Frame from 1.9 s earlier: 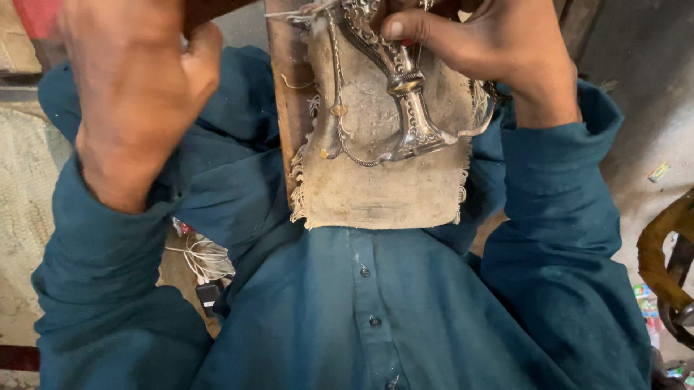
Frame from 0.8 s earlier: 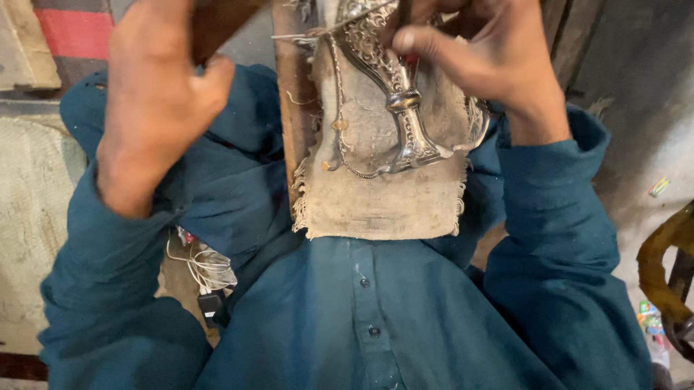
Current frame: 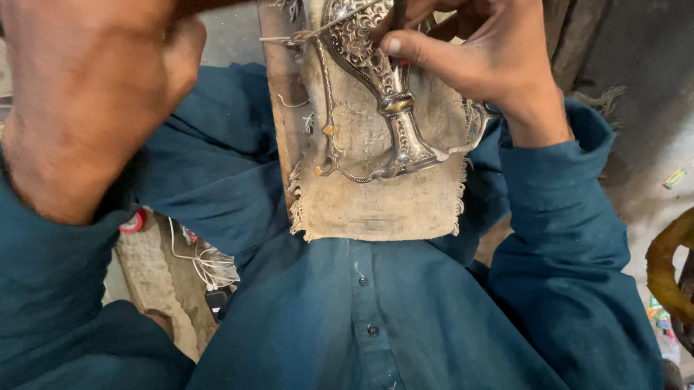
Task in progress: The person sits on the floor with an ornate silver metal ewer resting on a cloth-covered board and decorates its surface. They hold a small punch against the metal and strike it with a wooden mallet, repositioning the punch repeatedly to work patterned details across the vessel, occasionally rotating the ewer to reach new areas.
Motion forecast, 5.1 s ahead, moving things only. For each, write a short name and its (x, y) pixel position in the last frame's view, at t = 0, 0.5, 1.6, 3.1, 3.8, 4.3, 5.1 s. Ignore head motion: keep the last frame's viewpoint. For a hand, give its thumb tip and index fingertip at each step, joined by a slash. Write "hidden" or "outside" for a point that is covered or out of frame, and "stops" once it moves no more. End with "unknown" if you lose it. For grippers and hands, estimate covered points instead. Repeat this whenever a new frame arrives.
wooden mallet stick: (211, 4) (187, 32) (129, 7) (141, 16) (119, 33) (165, 57) (166, 48)
small metal punch with red tape: (398, 19) (382, 35) (342, 29) (346, 23) (335, 45) (340, 61) (335, 63)
left hand: (167, 52)/outside (157, 75)/(150, 26) (121, 58)/(116, 5) (134, 63)/outside (90, 80)/(69, 28) (101, 100)/(97, 85) (97, 92)/(86, 73)
right hand: (400, 45)/(407, 18) (389, 59)/(394, 36) (349, 61)/(354, 35) (353, 53)/(356, 21) (343, 73)/(344, 47) (351, 88)/(355, 64) (346, 89)/(347, 62)

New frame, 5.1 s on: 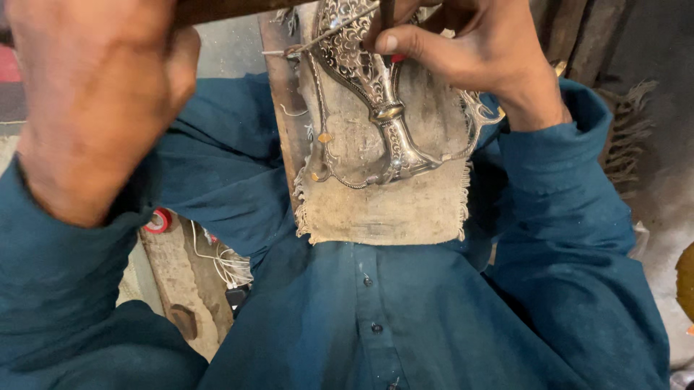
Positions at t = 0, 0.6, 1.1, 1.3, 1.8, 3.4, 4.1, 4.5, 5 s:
wooden mallet stick: (222, 8) outside (205, 42) (220, 132) (296, 204) (339, 228) stops
small metal punch with red tape: (387, 17) (396, 8) outside outside hidden hidden hidden hidden hidden
ornate silver ewer: (360, 56) (360, 56) (360, 56) (360, 56) (360, 56) (438, 13) (440, 38) (439, 29) (457, 22)
knotted white cord: (345, 25) (345, 25) (345, 25) (345, 25) (345, 25) hidden (295, 140) (423, 88) (421, 99)
left hand: (159, 49)/(151, 29) (155, 38)/(161, 5) (195, 115)/(173, 47) (228, 178)/(217, 141) (299, 238)/(302, 201) unknown

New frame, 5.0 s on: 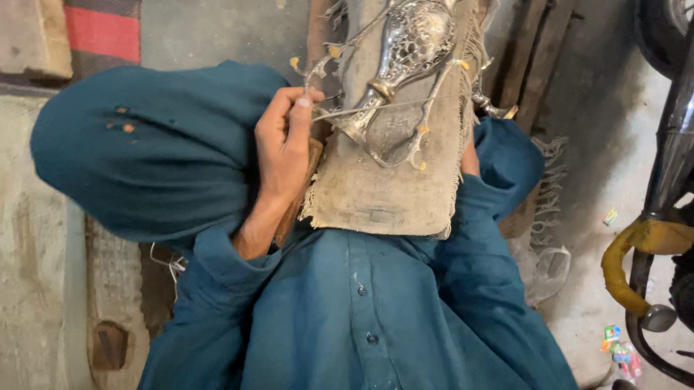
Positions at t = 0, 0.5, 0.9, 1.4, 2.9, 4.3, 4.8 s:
wooden mallet stick: (298, 200) (298, 200) (298, 200) (298, 200) (298, 200) (263, 25) (268, 0)
small metal punch with red tape: hidden hidden hidden hidden (541, 115) (406, 44) (405, 44)
ornate silver ewer: (412, 46) (422, 48) (427, 49) (429, 56) (405, 98) stops
knotted white cord: (380, 107) (388, 108) (396, 113) (391, 123) (380, 146) stops
left hand: (304, 101)/(316, 98) (319, 112)/(310, 89) (334, 114)/(337, 109) (333, 118)/(337, 112) unknown
right hand: (465, 86)/(476, 80) (443, 78)/(457, 66) (429, 60)/(456, 9) (425, 78)/(429, 60) (535, 123)/(538, 112) (407, 59)/(412, 43) (406, 64)/(416, 42)

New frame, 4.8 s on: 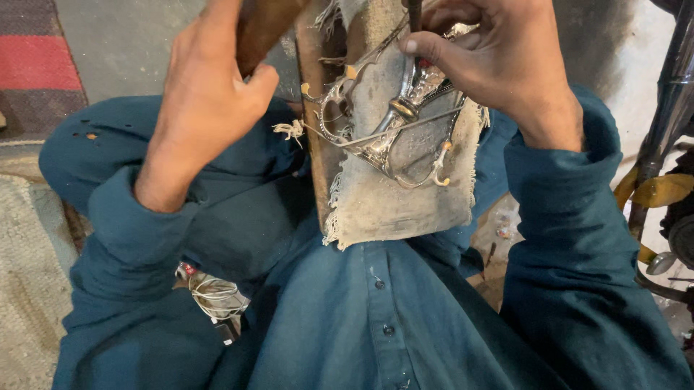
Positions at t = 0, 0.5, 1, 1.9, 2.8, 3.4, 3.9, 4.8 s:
wooden mallet stick: (266, 24) (293, 22) (265, 16) (302, 14) (275, 24) (295, 56) stops
small metal punch with red tape: (415, 19) (416, 24) (416, 26) (428, 25) (457, 28) (434, 50) (436, 52) (437, 58)
left hand: (267, 62)/outside (261, 58)/outside (258, 52)/outside (268, 49)/outside (267, 57)/outside (272, 75)/(272, 24) unknown
right hand: (419, 45)/(430, 15) (419, 49)/(424, 20) (421, 53)/(421, 8) (421, 50)/(428, 8) (440, 48)/(453, 3) (426, 71)/(436, 23) (427, 74)/(438, 23) (427, 77)/(438, 36)

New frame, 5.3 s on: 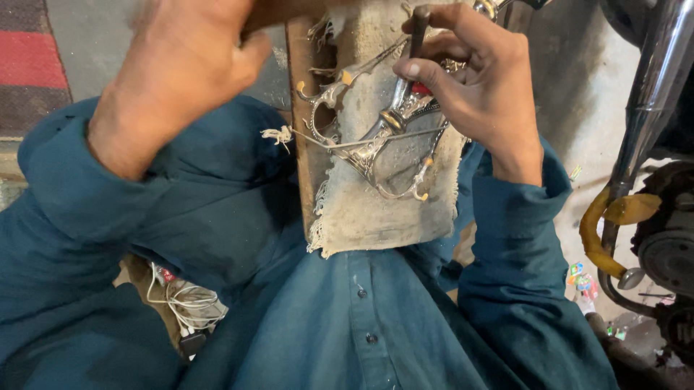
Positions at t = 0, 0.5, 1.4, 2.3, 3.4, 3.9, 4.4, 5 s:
wooden mallet stick: (280, 11) (266, 19) (259, 28) (224, 160) (292, 101) (292, 92) (296, 80) (301, 75)
small metal punch with red tape: (416, 43) (424, 39) (448, 64) (472, 65) hidden hidden (437, 68) (432, 48)
left hand: (252, 40)/outside (266, 39)/(266, 8) (233, 77)/(239, 2) (310, 188)/(287, 155) (282, 127)/(282, 81) (279, 121)/(282, 89) (285, 106)/(285, 76) (298, 103)/(301, 61)
right hand: (405, 62)/(414, 17) (412, 63)/(422, 20) (455, 48)/(468, 29) (469, 71)/(484, 54) unknown

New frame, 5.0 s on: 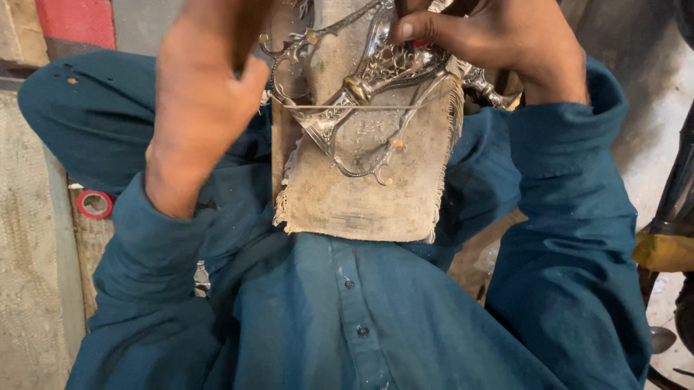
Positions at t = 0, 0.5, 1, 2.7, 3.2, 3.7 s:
wooden mallet stick: (249, 22) (276, 12) (239, 26) (240, 65) (235, 61) hidden
small metal punch with red tape: (406, 13) (405, 9) (417, 15) hidden hidden (427, 56)
left hand: (251, 55)/(242, 2) (242, 45)/outside (249, 66)/(228, 11) (234, 91)/(221, 51) (211, 67)/(217, 66) (207, 57)/(219, 57)
right hand: (410, 29)/(413, 23) (411, 35)/(414, 19) (425, 31)/(424, 19) unknown

